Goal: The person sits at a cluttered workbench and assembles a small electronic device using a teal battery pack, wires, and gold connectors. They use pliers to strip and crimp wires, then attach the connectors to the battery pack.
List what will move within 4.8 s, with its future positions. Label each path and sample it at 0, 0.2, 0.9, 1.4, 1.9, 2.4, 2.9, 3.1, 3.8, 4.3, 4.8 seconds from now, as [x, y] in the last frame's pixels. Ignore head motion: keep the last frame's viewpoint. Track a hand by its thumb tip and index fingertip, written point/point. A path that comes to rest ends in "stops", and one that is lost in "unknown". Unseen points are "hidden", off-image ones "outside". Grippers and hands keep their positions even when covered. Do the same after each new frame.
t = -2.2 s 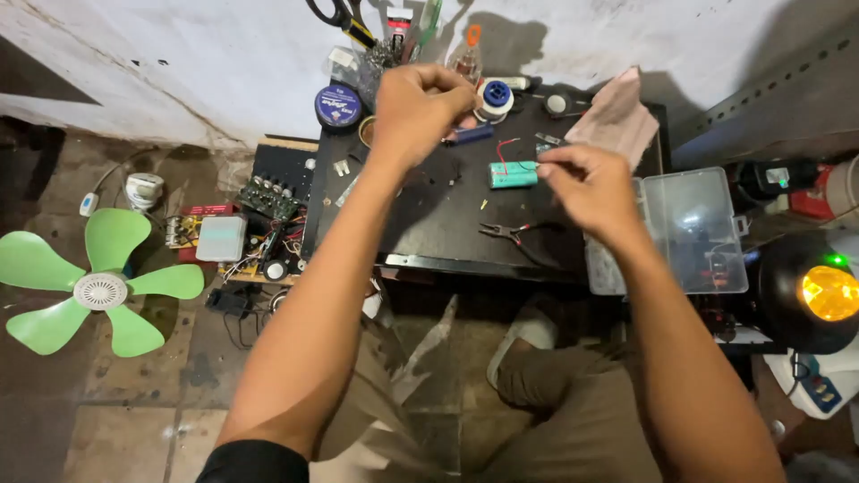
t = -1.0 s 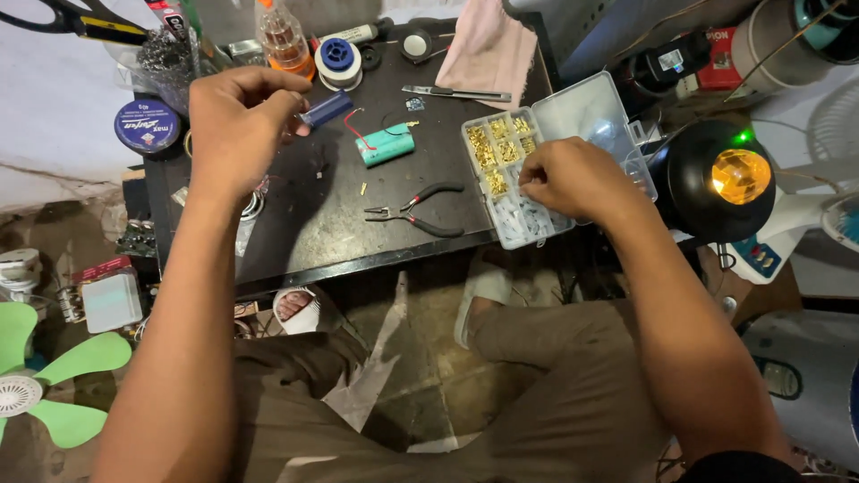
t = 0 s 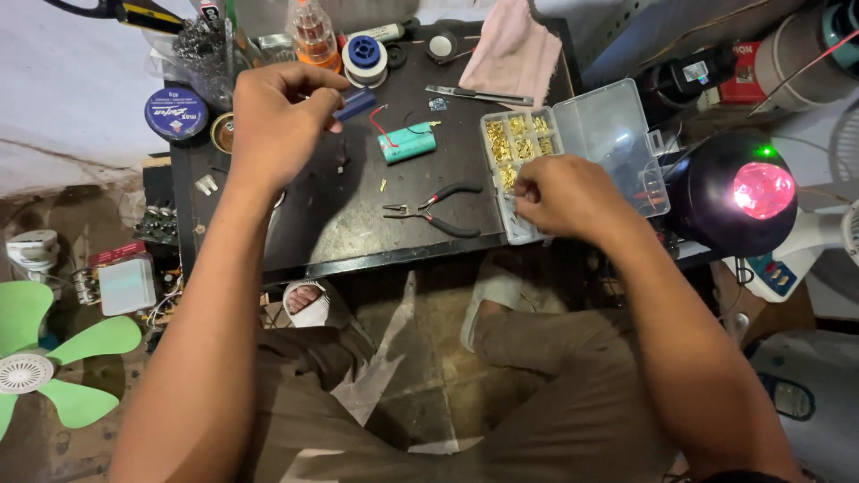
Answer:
small clear connector sleeve: hidden hidden hidden hidden hidden [524, 154] [454, 127] [456, 129] [467, 111] [426, 133] [416, 113]
left hand: [332, 96]/[349, 92] [332, 98]/[347, 92] [338, 101]/[353, 93] [343, 99]/[356, 95] [331, 99]/[348, 91] [351, 106]/[359, 101] [423, 145]/[432, 88] [439, 153]/[448, 87] [411, 135]/[435, 101] [345, 104]/[349, 104] [376, 115]/[383, 108]
right hand: [526, 202]/[525, 203] [530, 189]/[529, 190] [526, 210]/[534, 213] [550, 209]/[541, 205] [545, 209]/[538, 206] [528, 156]/[530, 149] [462, 125]/[460, 104] [463, 116]/[461, 100] [474, 101]/[474, 100] [431, 135]/[435, 123] [425, 115]/[423, 102]

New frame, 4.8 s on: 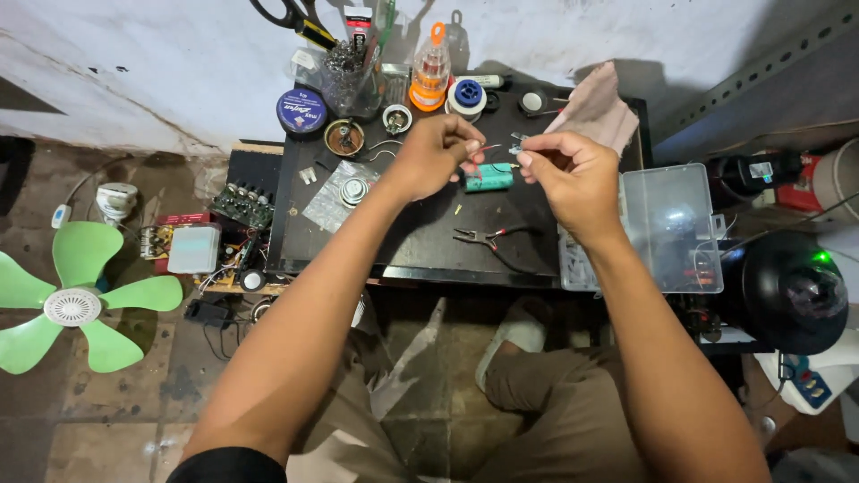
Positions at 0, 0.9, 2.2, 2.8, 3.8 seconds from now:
small clear connector sleeve: [515, 150] [508, 154] [506, 153] [502, 154] [495, 155]
left hand: [476, 145]/[481, 141] [482, 139]/[489, 137] [484, 136]/[489, 135] [487, 133]/[491, 132] [495, 148]/[498, 143]
right hand: [523, 154]/[524, 143] [519, 156]/[517, 145] [517, 156]/[514, 145] [507, 152]/[505, 144] [499, 159]/[504, 139]

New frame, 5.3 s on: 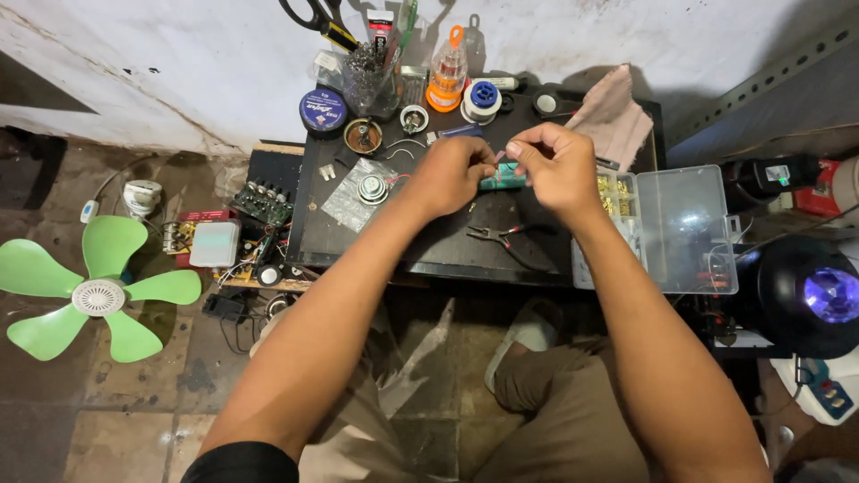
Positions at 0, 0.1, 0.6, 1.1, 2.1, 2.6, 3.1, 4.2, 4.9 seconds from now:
left hand: [494, 168]/[494, 166] [492, 166]/[492, 166] [510, 168]/[512, 164] [500, 171]/[502, 166] [485, 147]/[494, 135] [493, 148]/[503, 141] [490, 146]/[499, 139] [490, 148]/[501, 140] [481, 151]/[489, 138]
right hand: [511, 141]/[511, 142] [512, 142]/[512, 143] [519, 144]/[521, 145] [504, 143]/[511, 127] [507, 166]/[501, 157] [514, 171]/[510, 162] [507, 166]/[506, 158] stops

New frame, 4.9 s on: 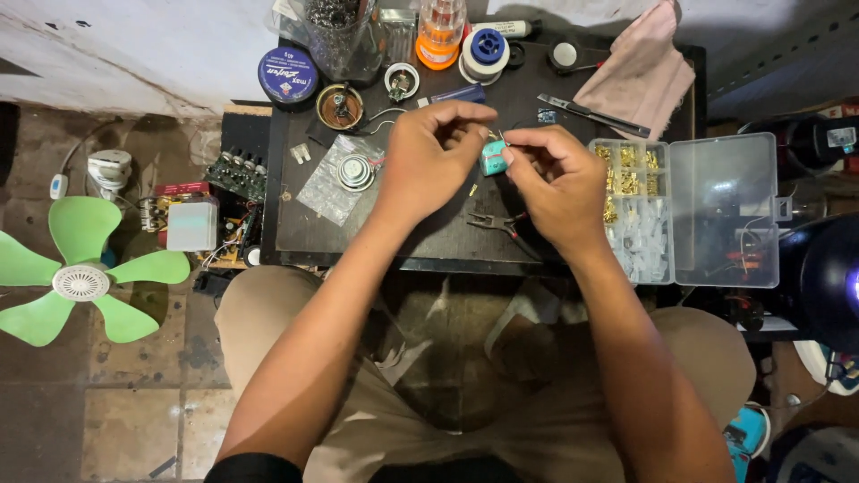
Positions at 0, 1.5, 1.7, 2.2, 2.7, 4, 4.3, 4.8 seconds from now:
teal battery pack with wires: [495, 158] [516, 147] [509, 157] [508, 156] [505, 155] stops
black and red handled pliers: [510, 225] [510, 225] [510, 225] [515, 225] [562, 153] [528, 142] stops
left hand: [482, 133]/[491, 116] [500, 161]/[502, 151] [490, 134]/[491, 130] [480, 130]/[487, 120] [487, 129]/[494, 116] [495, 132]/[502, 119] stops
right hand: [506, 149]/[510, 135] [504, 156]/[534, 172] [512, 174]/[538, 165] [526, 249]/[526, 211] [582, 156]/[537, 151] [530, 158]/[513, 140] [528, 157]/[514, 152] [526, 149]/[515, 156]

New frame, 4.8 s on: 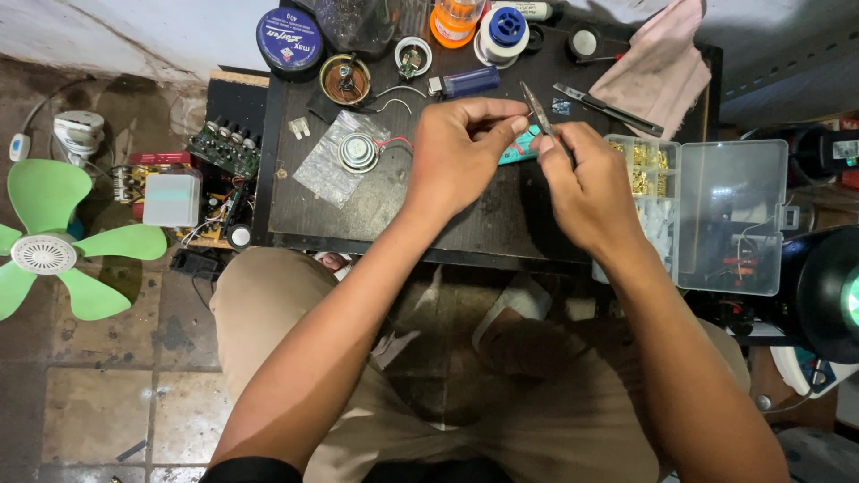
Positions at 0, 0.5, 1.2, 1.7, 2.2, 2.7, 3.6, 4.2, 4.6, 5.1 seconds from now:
black and red handled pliers: [548, 130] [546, 130] [543, 134] [564, 151] [512, 281] [495, 306] [502, 231] stops
left hand: [520, 121]/[526, 108] [516, 123]/[523, 109] [517, 125]/[522, 125] [512, 116]/[517, 111] [499, 127]/[509, 116] [499, 129]/[512, 114] [511, 129]/[516, 120] [509, 128]/[512, 115] [452, 183]/[455, 184] [457, 179]/[451, 181]
right hand: [548, 139]/[534, 146] [546, 136]/[541, 155] [542, 140]/[538, 160] [559, 166]/[570, 193] [509, 290]/[492, 293] [493, 332]/[450, 301] [510, 161]/[534, 139] [523, 139]/[527, 139] [530, 136]/[530, 131] [531, 134]/[532, 129]

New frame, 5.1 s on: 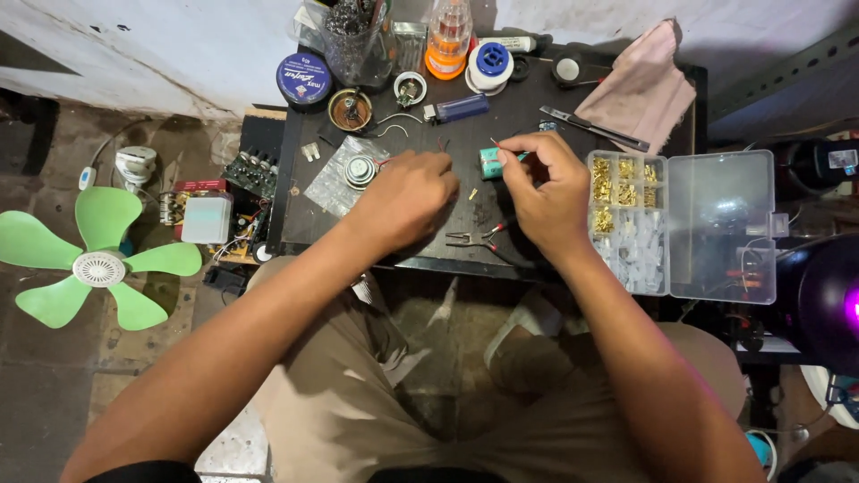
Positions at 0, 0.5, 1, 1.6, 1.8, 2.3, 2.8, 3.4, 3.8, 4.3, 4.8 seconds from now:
left hand: [446, 193]/[441, 195] [451, 178]/[446, 177] [466, 147]/[473, 128] [460, 158]/[471, 133] [462, 160]/[473, 133] [462, 165]/[476, 136] [462, 168]/[477, 140] [468, 172]/[487, 135] [469, 170]/[486, 137] stops
right hand: [504, 149]/[505, 144] [512, 155]/[513, 146] [506, 153]/[501, 149] [495, 155]/[491, 150] [493, 155]/[489, 151] [486, 157]/[484, 153] [486, 162]/[484, 160] [485, 166]/[483, 163] [483, 169]/[480, 164] [493, 184]/[506, 159] [503, 262]/[505, 220]

